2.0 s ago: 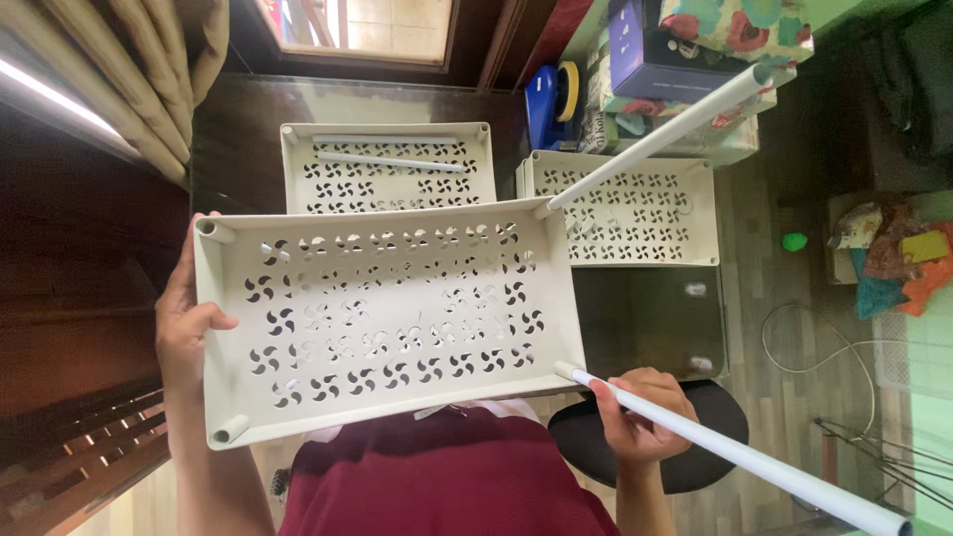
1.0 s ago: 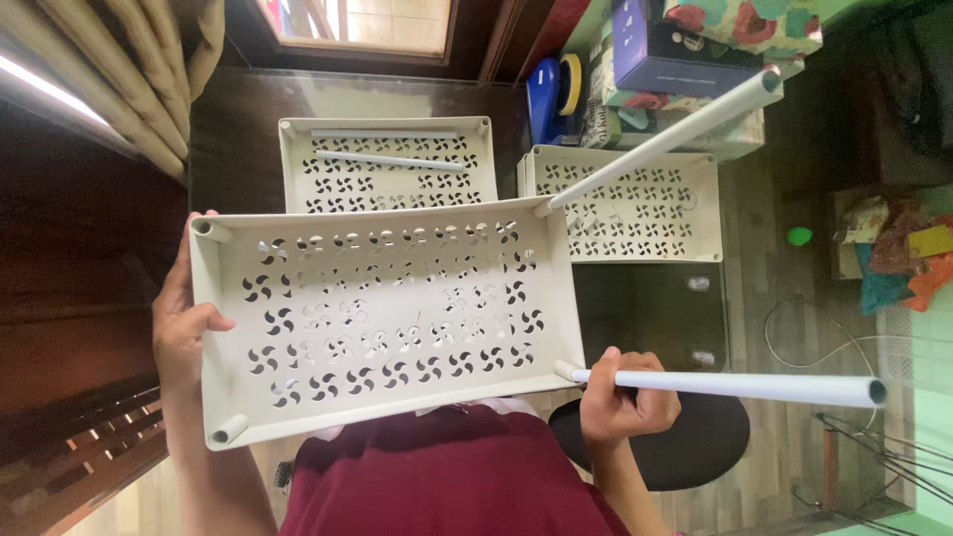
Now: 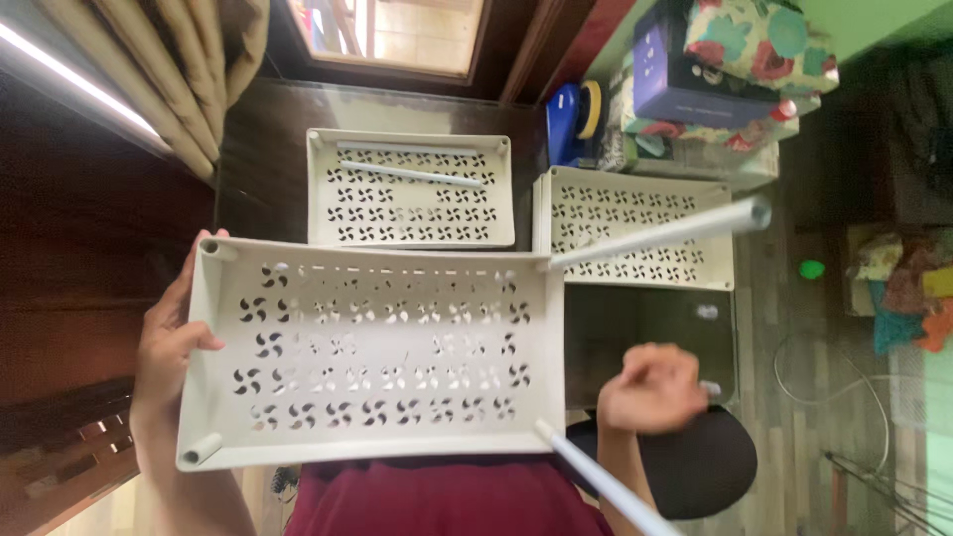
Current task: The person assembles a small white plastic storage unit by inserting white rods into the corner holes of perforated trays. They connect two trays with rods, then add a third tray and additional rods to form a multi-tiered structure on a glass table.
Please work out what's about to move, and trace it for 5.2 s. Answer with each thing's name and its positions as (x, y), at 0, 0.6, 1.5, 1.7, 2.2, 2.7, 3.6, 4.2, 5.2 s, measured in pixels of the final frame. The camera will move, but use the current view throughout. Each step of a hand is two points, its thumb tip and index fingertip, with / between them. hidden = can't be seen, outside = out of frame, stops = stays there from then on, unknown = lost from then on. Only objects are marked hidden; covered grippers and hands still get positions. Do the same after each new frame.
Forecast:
white perforated plastic tray: (375, 353) (384, 355) (421, 344) (434, 338) (450, 336) (445, 342) (452, 339) (455, 337) (446, 333)
white rod: (608, 485) (648, 480) (706, 473) (728, 460) (729, 439) (708, 451) (741, 463) (722, 451) (723, 455)
white rod: (410, 174) (400, 174) (919, 454) (683, 324) (339, 135) (297, 133) (204, 195) (101, 215) (179, 190)
left hand: (210, 345)/(210, 236) (212, 352)/(210, 247) (261, 339)/(245, 237) (279, 332)/(263, 237) (284, 326)/(270, 241) (284, 322)/(263, 241) (287, 332)/(278, 252) (295, 323)/(294, 263) (286, 319)/(271, 247)
right hand: (695, 386)/(650, 357) (457, 203)/(454, 178) (939, 440)/(941, 427) outside/(923, 526) (300, 177)/(300, 180) (286, 197)/(286, 193) (222, 231)/(286, 238) (196, 236)/(230, 242) (235, 254)/(243, 241)

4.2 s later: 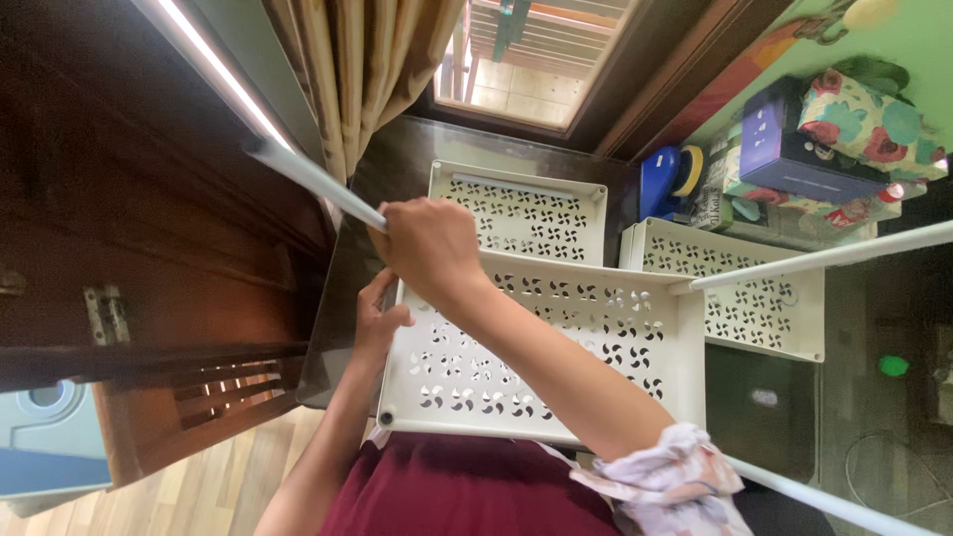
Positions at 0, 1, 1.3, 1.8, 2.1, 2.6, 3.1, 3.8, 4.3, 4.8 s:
white rod: (826, 502) (838, 500) (838, 498) (833, 499) (847, 492) stops
white rod: (331, 189) (441, 169) (408, 182) (424, 138) (497, 132) (526, 327) (567, 399) (515, 393) (469, 372) (557, 326)
left hand: (408, 315)/(411, 262) (413, 308)/(408, 243) (412, 314)/(409, 248) (411, 317)/(413, 240) (424, 310)/(413, 235) (419, 440)/(431, 391) (423, 472)/(426, 485) (371, 417)/(366, 388) (433, 364)/(426, 326) (420, 357)/(394, 311)
right hand: (374, 220)/(394, 231) (418, 238)/(428, 228) (399, 239)/(412, 221) (396, 192)/(419, 210) (415, 190)/(445, 198) (428, 403)/(449, 407) (445, 466)/(464, 458) (641, 394)/(644, 376) (555, 468)/(545, 431) (521, 383)/(511, 368)

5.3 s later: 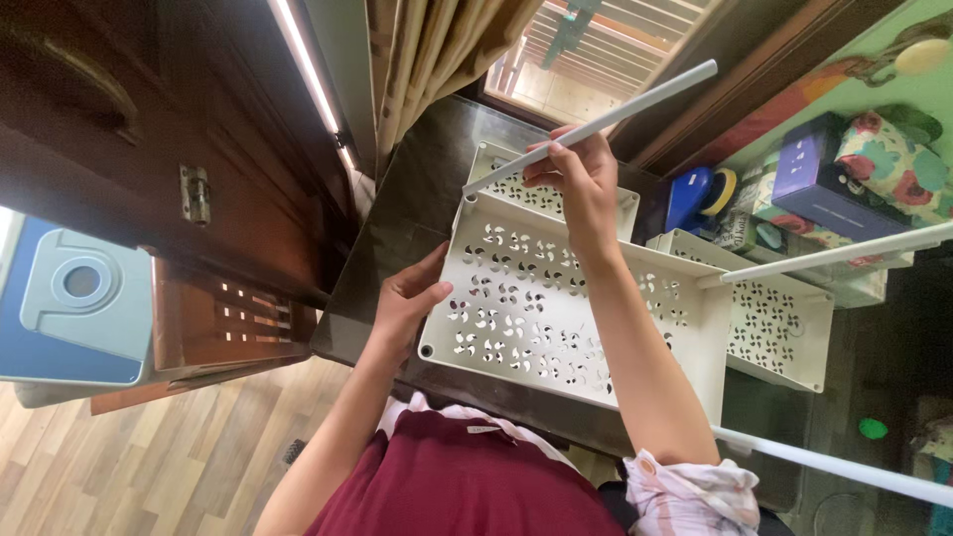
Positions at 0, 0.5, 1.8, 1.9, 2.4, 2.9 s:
white perforated plastic tray: (575, 314) (574, 316) (587, 288) (587, 288) (555, 316) (539, 329)
white rod: (837, 466) (837, 466) (837, 466) (837, 466) (830, 502) (737, 486)
white rod: (590, 128) (540, 100) (478, 105) (478, 105) (437, 133) (402, 170)
white rod: (579, 161) (579, 161) (579, 161) (579, 161) (579, 161) (586, 142)
left hand: (448, 289)/(446, 247) (449, 289)/(446, 248) (408, 242)/(423, 242) (420, 217)/(426, 211) (494, 172)/(504, 170) (498, 182)/(516, 173)
right hand: (557, 145)/(553, 134) (509, 155)/(509, 130) (576, 237)/(609, 204) (593, 299)/(610, 275) (576, 407)/(582, 391) (558, 416)/(564, 405)

